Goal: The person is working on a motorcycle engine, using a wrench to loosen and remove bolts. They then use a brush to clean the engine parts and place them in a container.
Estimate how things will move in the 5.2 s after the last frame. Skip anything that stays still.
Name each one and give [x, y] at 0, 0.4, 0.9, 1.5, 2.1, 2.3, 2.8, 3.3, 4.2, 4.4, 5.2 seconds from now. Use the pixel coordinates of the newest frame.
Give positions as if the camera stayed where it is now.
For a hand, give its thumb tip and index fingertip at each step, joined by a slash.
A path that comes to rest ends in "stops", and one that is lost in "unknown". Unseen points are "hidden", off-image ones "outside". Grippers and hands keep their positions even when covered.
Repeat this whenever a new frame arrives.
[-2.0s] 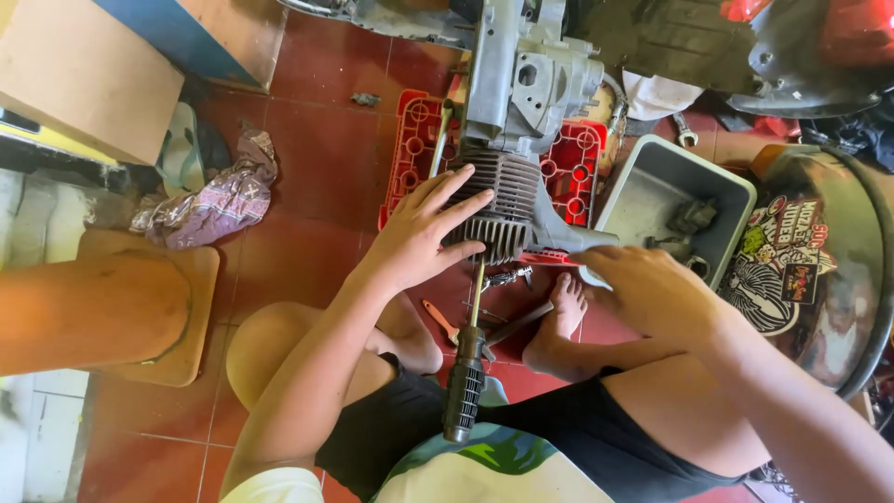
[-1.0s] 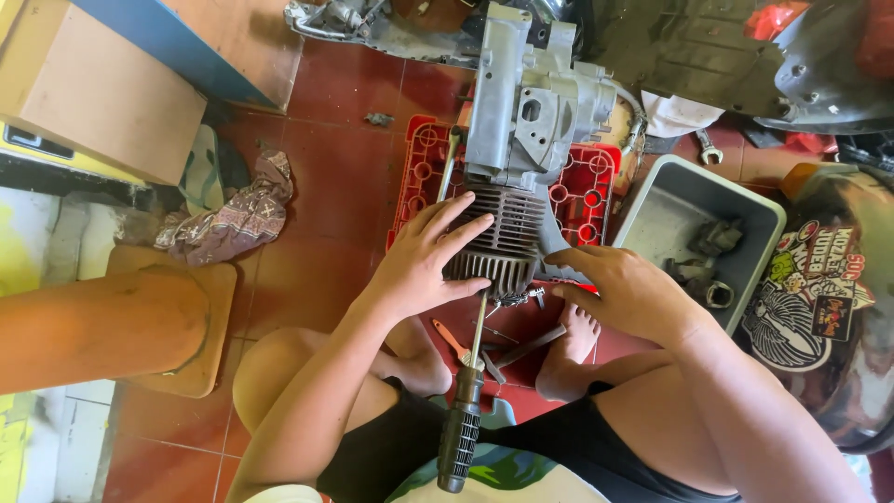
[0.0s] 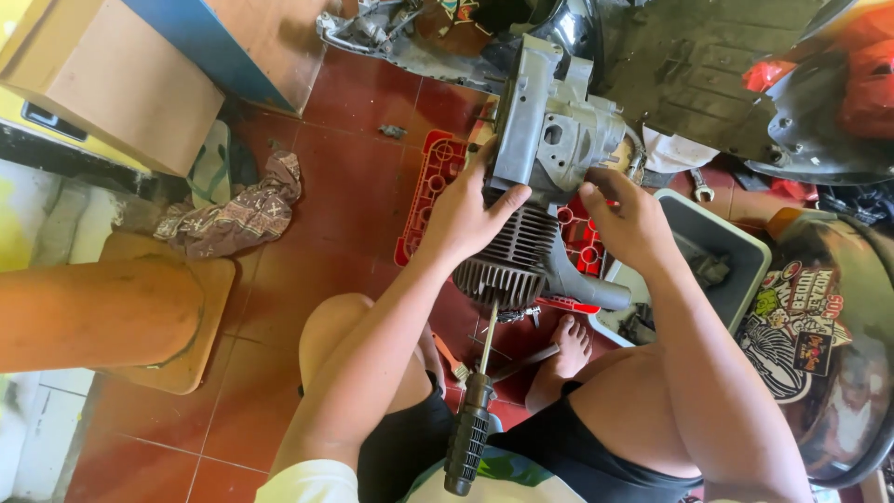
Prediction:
left hand: [538, 190]/[499, 140] [523, 163]/[506, 150] [474, 125]/[493, 133] [503, 141]/[507, 153] [513, 149]/[508, 161] [501, 148]/[499, 160] [502, 167]/[495, 175] [505, 168]/[491, 148] [439, 289]/[427, 261] [432, 285]/[423, 259] [430, 264]/[435, 264]
right hand: [585, 189]/[590, 174] [570, 181]/[580, 199] [614, 150]/[609, 164] [565, 145]/[591, 173] [563, 156]/[581, 189] [569, 174]/[577, 200] [591, 223]/[585, 207] [614, 228]/[611, 210] [560, 334]/[553, 324] [564, 322]/[560, 305] [418, 499]/[436, 486]

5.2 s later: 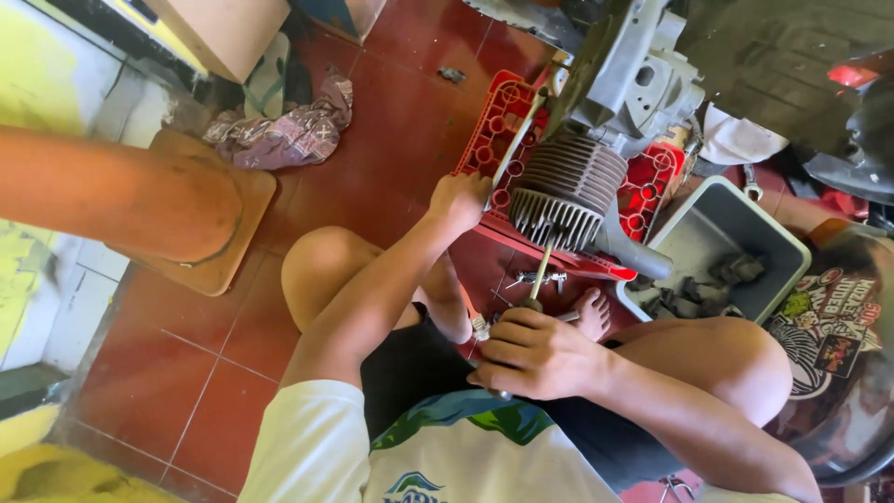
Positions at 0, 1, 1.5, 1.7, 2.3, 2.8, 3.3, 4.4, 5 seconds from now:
grey motorcycle engine with finned cylinder: [601, 129] [608, 118] [606, 122] [601, 128] [614, 119] [617, 120] [609, 108] [515, 78] [527, 83]
long black-handled screwdriver: [528, 310] [675, 408] [495, 286] [500, 311] [489, 302] stops
left hand: [477, 198]/[482, 199] [504, 205]/[488, 191] [503, 214]/[488, 194] [502, 214]/[486, 193] [559, 242]/[566, 133] [545, 242]/[582, 124] [541, 228]/[581, 125] [456, 202]/[491, 95] [454, 205]/[499, 106]
right hand: [466, 375]/[485, 367] [600, 466]/[606, 471] [468, 249]/[483, 260] [489, 258]/[495, 257] [554, 289]/[547, 276] [670, 82]/[672, 112] [650, 67]/[648, 77] [571, 22]/[579, 41] [574, 42]/[582, 58]

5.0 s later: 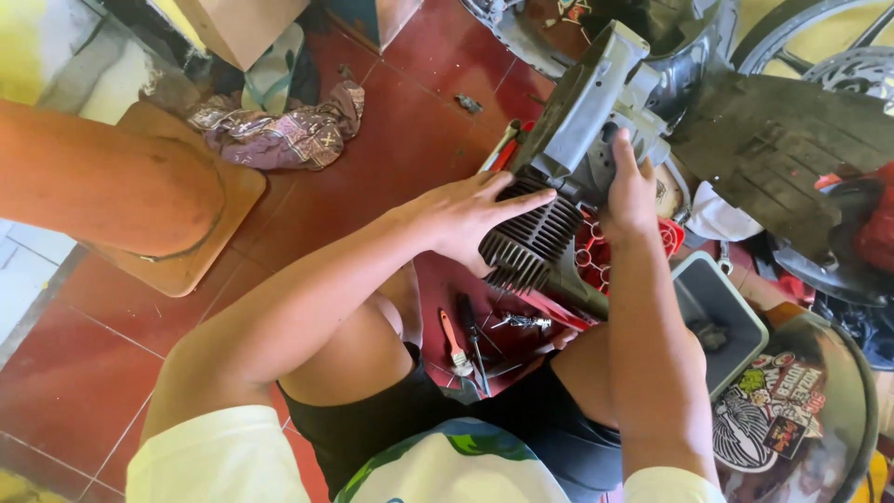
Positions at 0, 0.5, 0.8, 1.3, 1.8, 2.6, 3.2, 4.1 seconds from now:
left hand: [484, 277]/[550, 192] [488, 277]/[557, 194] [485, 275]/[558, 192] [476, 267]/[551, 192] [471, 276]/[544, 194] [502, 286]/[549, 200] [529, 309]/[571, 238] [438, 199]/[434, 224]
right hand: [626, 137]/[624, 146] [621, 142]/[628, 143] [664, 203]/[650, 197] [582, 262]/[593, 258] [589, 259]/[592, 262] [582, 258]/[585, 258] [588, 265]/[589, 262] [593, 267]/[592, 269]

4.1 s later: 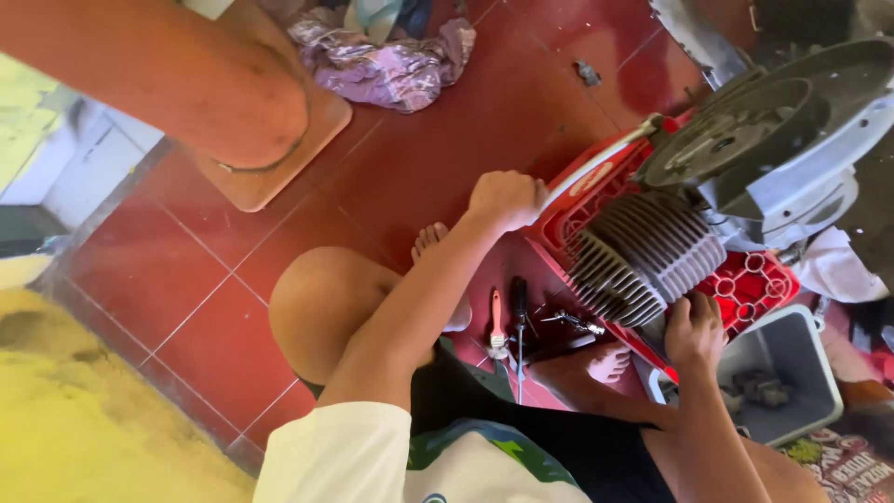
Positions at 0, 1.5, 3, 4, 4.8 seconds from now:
grey motorcycle engine with finned cylinder: [705, 196] [672, 211] [654, 207] [688, 192] [623, 219]
red plastic crate: [664, 245] [676, 245] [694, 250] [691, 257] [705, 262]
left hand: [541, 184]/[526, 208] [547, 162]/[532, 174] [550, 172]/[535, 184] [570, 185]/[540, 200] [564, 164]/[553, 164]

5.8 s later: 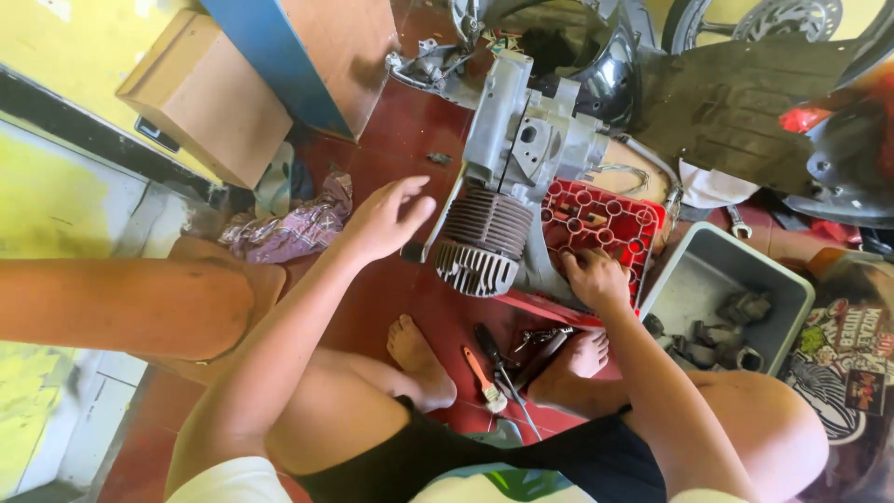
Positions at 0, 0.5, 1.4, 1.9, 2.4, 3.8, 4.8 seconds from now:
grey motorcycle engine with finned cylinder: [510, 184] [510, 183] [510, 181] [509, 183] [517, 180] [594, 188] [589, 195]
left hand: [430, 200]/[424, 179] [464, 215]/[454, 177] [496, 185]/[472, 177] [511, 195]/[466, 183] [532, 194]/[483, 153] [609, 190]/[572, 168] [530, 198]/[522, 185]
right hand: [564, 255]/[573, 259] [564, 255]/[574, 259] [551, 132]/[530, 165] [557, 172]/[551, 161] [546, 275]/[563, 252] [628, 156]/[641, 159] [632, 158]/[628, 191]

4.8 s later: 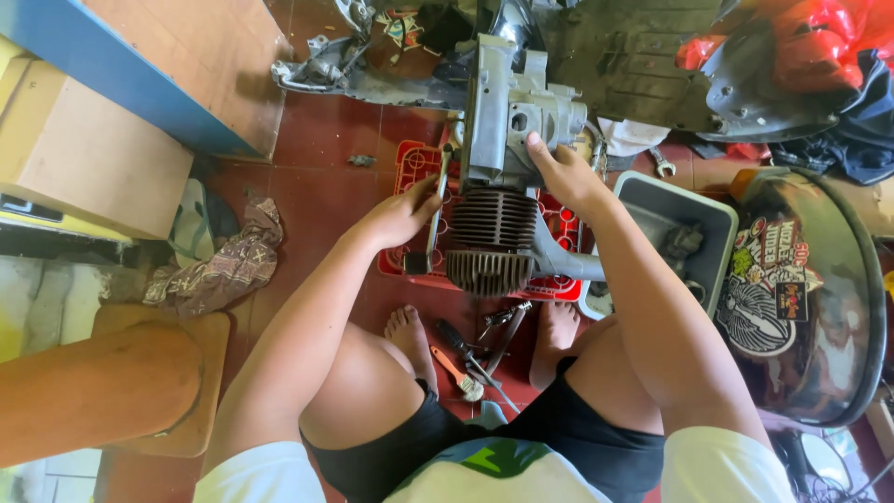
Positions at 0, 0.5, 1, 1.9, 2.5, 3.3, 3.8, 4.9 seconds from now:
long black-handled screwdriver: [468, 358] [468, 358] [468, 358] [468, 358] [468, 358] [468, 358] [461, 352] [448, 347]
left hand: [444, 194]/[436, 180] [406, 245]/[375, 222] [402, 228]/[394, 242] [405, 211]/[388, 210] [424, 235]/[424, 206] [359, 253]/[344, 238] [379, 248]/[368, 231] [362, 345]/[353, 322]
right hand: [533, 133]/[541, 163] [558, 210]/[566, 219] [539, 235]/[555, 245] [540, 245]/[554, 245] [584, 222]/[597, 201] [536, 340]/[541, 334] [459, 374]/[477, 359] [437, 355]/[451, 346]

